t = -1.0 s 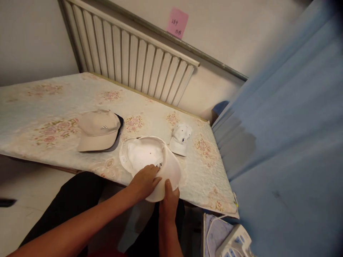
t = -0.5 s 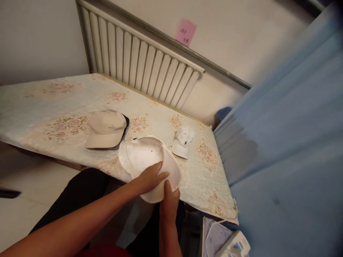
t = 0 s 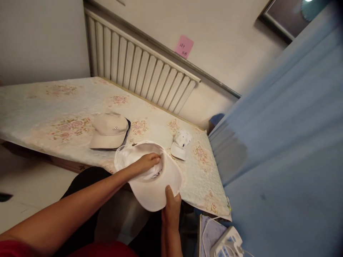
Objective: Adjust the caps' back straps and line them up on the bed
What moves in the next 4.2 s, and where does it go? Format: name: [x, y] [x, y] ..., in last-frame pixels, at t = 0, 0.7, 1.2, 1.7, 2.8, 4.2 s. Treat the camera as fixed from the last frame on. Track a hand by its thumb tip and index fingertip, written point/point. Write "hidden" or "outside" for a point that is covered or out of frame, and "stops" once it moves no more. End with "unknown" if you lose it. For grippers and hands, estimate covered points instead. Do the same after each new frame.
white cap with CK logo: [150, 173] [144, 178] [146, 177] [151, 176] [151, 176] [153, 170]
left hand: [160, 160]/[161, 161] [152, 160]/[152, 162] [151, 178]/[149, 180] [149, 184]/[150, 186] [143, 191]/[144, 193] [141, 179]/[142, 175]
right hand: [169, 185]/[171, 177] [165, 188]/[165, 181] [167, 187]/[170, 180] [171, 187]/[174, 180] [170, 184]/[172, 177] [163, 182]/[161, 180]

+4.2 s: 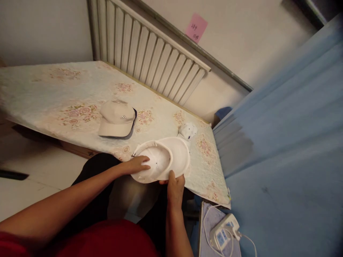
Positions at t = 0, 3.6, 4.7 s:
left hand: [149, 167]/[150, 163] [153, 159]/[152, 158] [162, 169]/[166, 165]

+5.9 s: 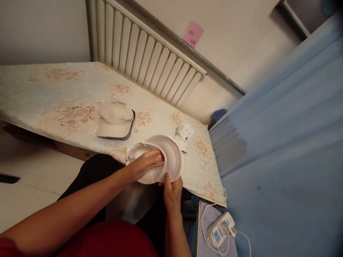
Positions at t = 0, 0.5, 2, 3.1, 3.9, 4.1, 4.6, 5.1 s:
left hand: [162, 156]/[167, 154] [145, 139]/[162, 145] [144, 148]/[154, 142] [145, 154]/[152, 151] [143, 149]/[151, 150] [143, 149]/[152, 151] [144, 150]/[151, 151] [146, 168]/[149, 164]
right hand: [168, 172]/[166, 168] [167, 175]/[165, 166] [164, 181]/[165, 169] [162, 180]/[161, 174] [161, 182]/[159, 174] [161, 182]/[159, 174] [163, 182]/[163, 170] [167, 173]/[169, 163]

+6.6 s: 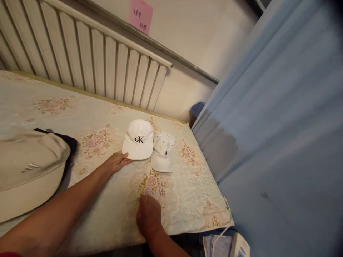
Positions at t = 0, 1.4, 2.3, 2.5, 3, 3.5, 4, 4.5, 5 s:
white cap with CK logo: [139, 139] [138, 147] stops
left hand: [130, 155]/[130, 149] [130, 160]/[127, 156] [123, 171]/[121, 162] [117, 181]/[118, 176] [93, 209]/[95, 205] [69, 236]/[72, 229] [68, 236]/[70, 230] [71, 233]/[71, 227] [67, 238]/[67, 233]

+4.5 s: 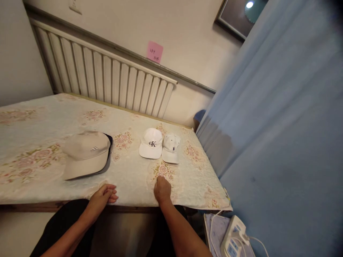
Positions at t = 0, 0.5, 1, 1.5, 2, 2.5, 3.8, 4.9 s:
left hand: [116, 189]/[114, 188] [115, 189]/[113, 189] [96, 179]/[96, 178] [86, 179]/[86, 179] [84, 180]/[82, 179] [82, 177]/[82, 177] [83, 175]/[85, 172] [81, 174]/[84, 167]

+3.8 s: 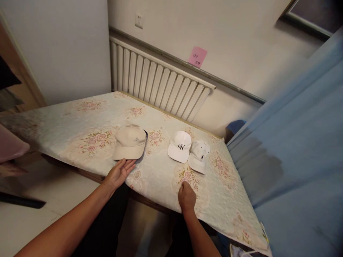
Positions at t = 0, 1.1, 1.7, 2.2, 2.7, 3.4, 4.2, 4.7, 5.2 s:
beige baseball cap: [130, 142] [130, 142] [130, 136] [151, 150] [152, 168] [154, 171] stops
left hand: [127, 160]/[128, 158] [125, 158]/[128, 153] [126, 154]/[126, 147] [140, 172]/[141, 162] [144, 190]/[145, 182] [143, 189]/[145, 185] [143, 187]/[145, 183] stops

